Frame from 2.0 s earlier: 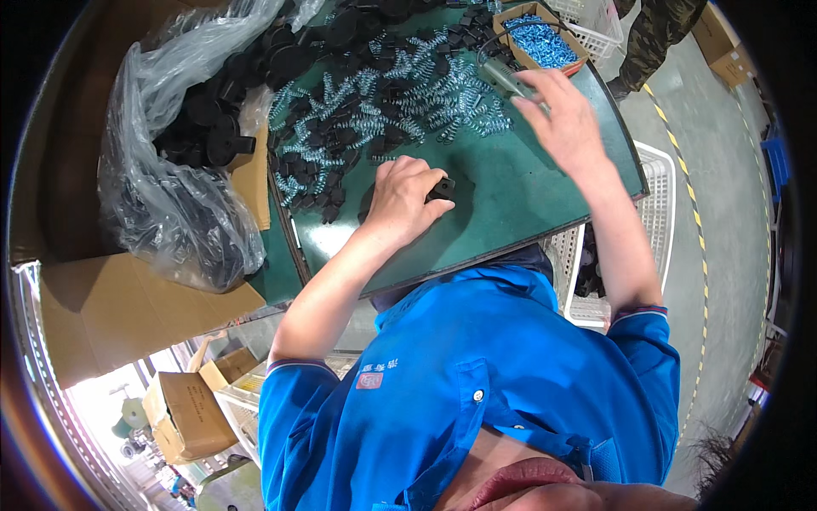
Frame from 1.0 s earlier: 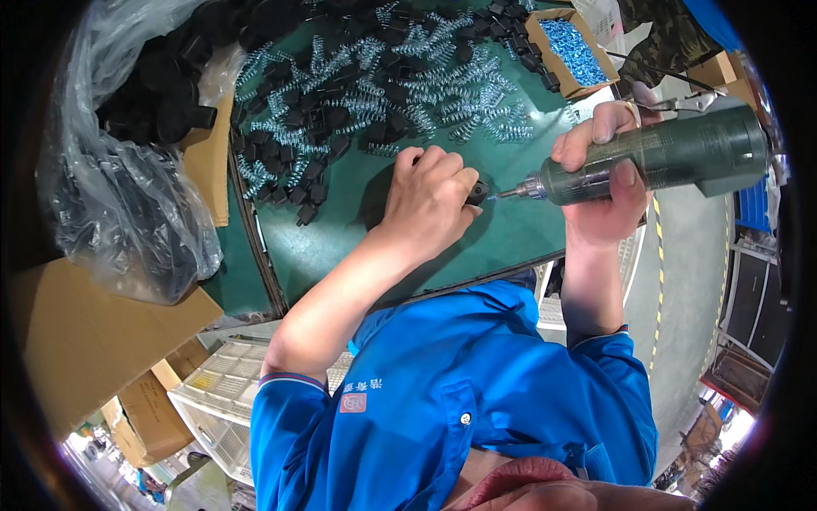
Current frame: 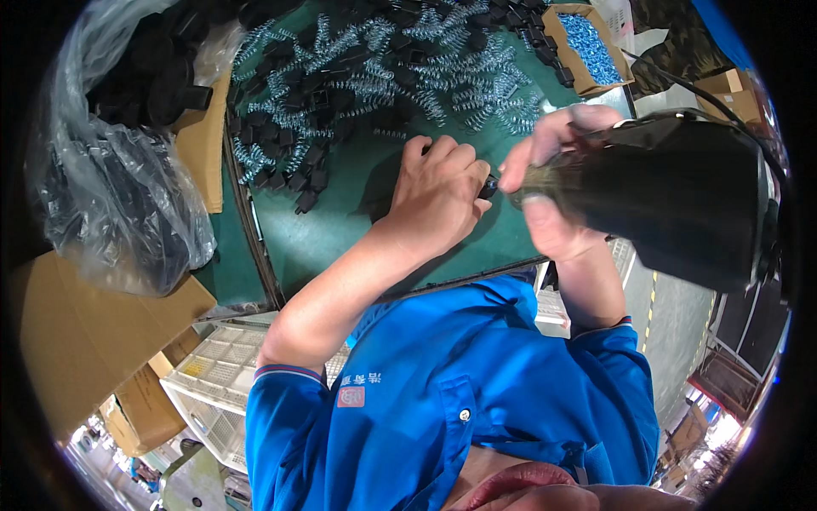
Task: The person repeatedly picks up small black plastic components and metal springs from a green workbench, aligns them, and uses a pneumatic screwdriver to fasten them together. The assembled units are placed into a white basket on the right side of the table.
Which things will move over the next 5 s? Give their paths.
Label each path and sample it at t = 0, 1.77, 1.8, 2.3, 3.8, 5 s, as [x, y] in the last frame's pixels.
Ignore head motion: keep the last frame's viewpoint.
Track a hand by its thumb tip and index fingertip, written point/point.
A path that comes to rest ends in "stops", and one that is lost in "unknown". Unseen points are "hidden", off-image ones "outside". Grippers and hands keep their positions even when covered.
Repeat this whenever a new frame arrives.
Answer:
green powered screwdriver: [638, 192] [564, 102] stops
round black plastic housing: [465, 189] [555, 269] [567, 267] hidden hidden hidden
left hand: [481, 202]/[480, 181] [548, 224]/[551, 227] [558, 237]/[556, 232] [391, 150]/[397, 136] [563, 162]/[578, 158] [546, 208]/[558, 192]
right hand: [578, 193]/[577, 97] [589, 230]/[557, 196] [604, 242]/[576, 208] [611, 92]/[603, 83] [602, 220]/[607, 214] [607, 201]/[623, 187]

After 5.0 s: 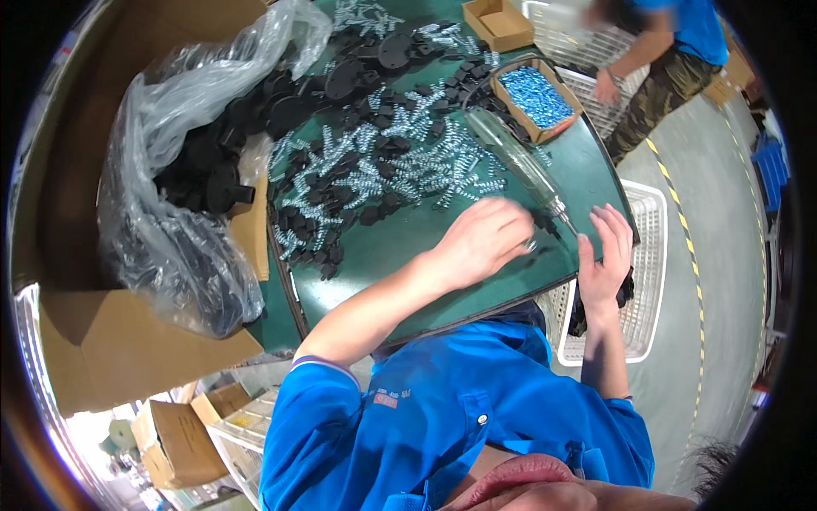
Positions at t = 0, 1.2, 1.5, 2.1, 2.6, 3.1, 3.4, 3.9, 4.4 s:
round black plastic housing: [346, 79] [346, 79] [346, 79] [346, 79] [346, 79] [355, 53] [350, 121] [413, 286] [413, 297]
small black plastic button: hidden [446, 244] [470, 223] [443, 253] [435, 239] [520, 230] [510, 226] [417, 236] [443, 260]
metal coil spring: [529, 245] [401, 239] [437, 243] [437, 260] [421, 243] [503, 232] [493, 227] hidden hidden
left hand: [518, 252]/[522, 235] [392, 251]/[390, 233] [424, 249]/[425, 241] [423, 253]/[438, 246] [407, 229]/[442, 248] [367, 88]/[375, 78] [346, 110]/[337, 73] [381, 247]/[416, 228] [410, 274]/[423, 246]
right hand: [578, 231]/[587, 213] [453, 249]/[441, 232] [469, 237]/[471, 210] [453, 268]/[446, 214] [431, 251]/[432, 225] [510, 240]/[521, 219] [502, 237]/[510, 217] [412, 249]/[422, 224] [444, 275]/[448, 251]

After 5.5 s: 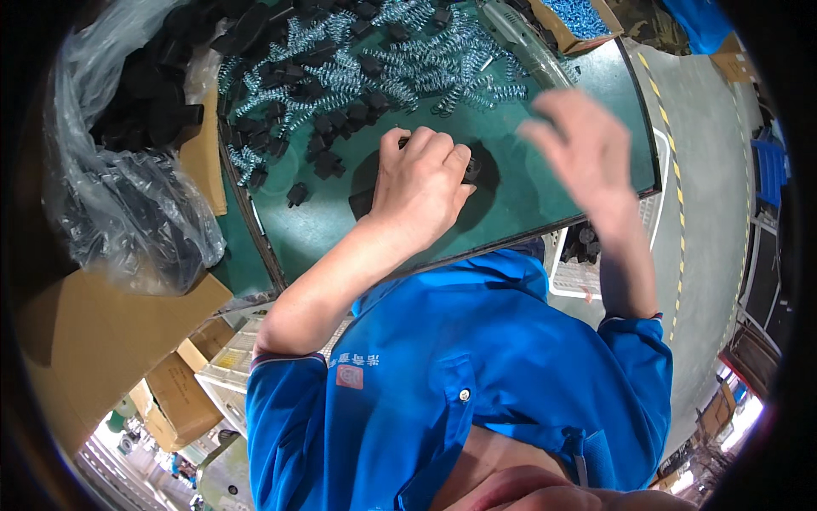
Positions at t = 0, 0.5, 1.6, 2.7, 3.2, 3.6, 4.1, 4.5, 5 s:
green powered screwdriver: [530, 49] [542, 40] [634, 124] [585, 34] [546, 66] stops
round black plastic housing: [428, 179] [429, 171] [438, 168] [435, 164] [474, 221] [548, 262] hidden hidden hidden
small black plastic button: [471, 169] [473, 168] [485, 167] [480, 161] [493, 156] [562, 201] hidden hidden hidden
left hand: [461, 191]/[465, 156] [463, 189]/[469, 153] [477, 187]/[480, 150] [476, 178]/[475, 145] [444, 136]/[493, 150] [527, 199]/[538, 209] [482, 115]/[481, 113] [469, 162]/[476, 145] [519, 190]/[532, 180]
right hand: [524, 126]/[542, 100] [546, 70]/[578, 36] [590, 151]/[570, 91] [516, 89]/[537, 25] [532, 119]/[533, 72] [567, 199]/[529, 167] [620, 67]/[612, 51] [569, 17]/[582, 11] [564, 4]/outside

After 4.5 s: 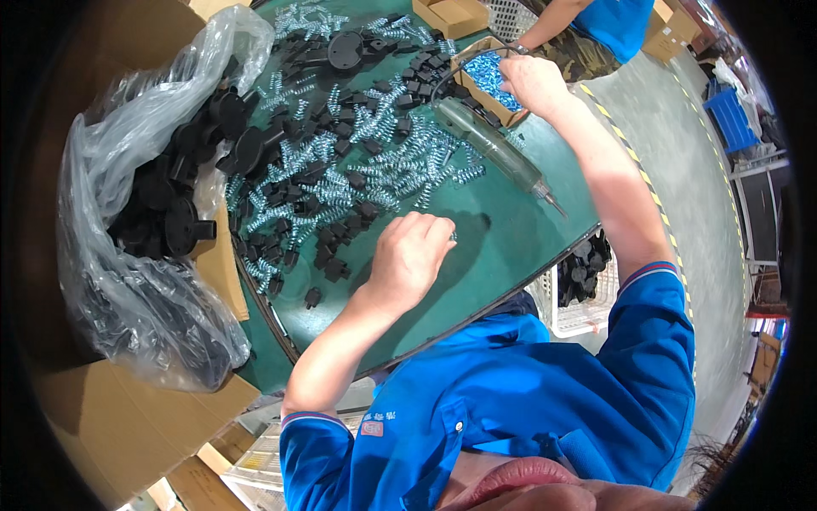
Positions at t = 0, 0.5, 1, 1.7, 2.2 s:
left hand: [448, 246]/[450, 231] [495, 257]/[503, 245] [512, 252]/[516, 241] [499, 204]/[505, 194] [501, 205]/[506, 196]
right hand: [503, 89]/[512, 79] [496, 78]/[494, 74] [501, 72]/[500, 67] [563, 227]/[570, 226] [559, 224]/[566, 221]

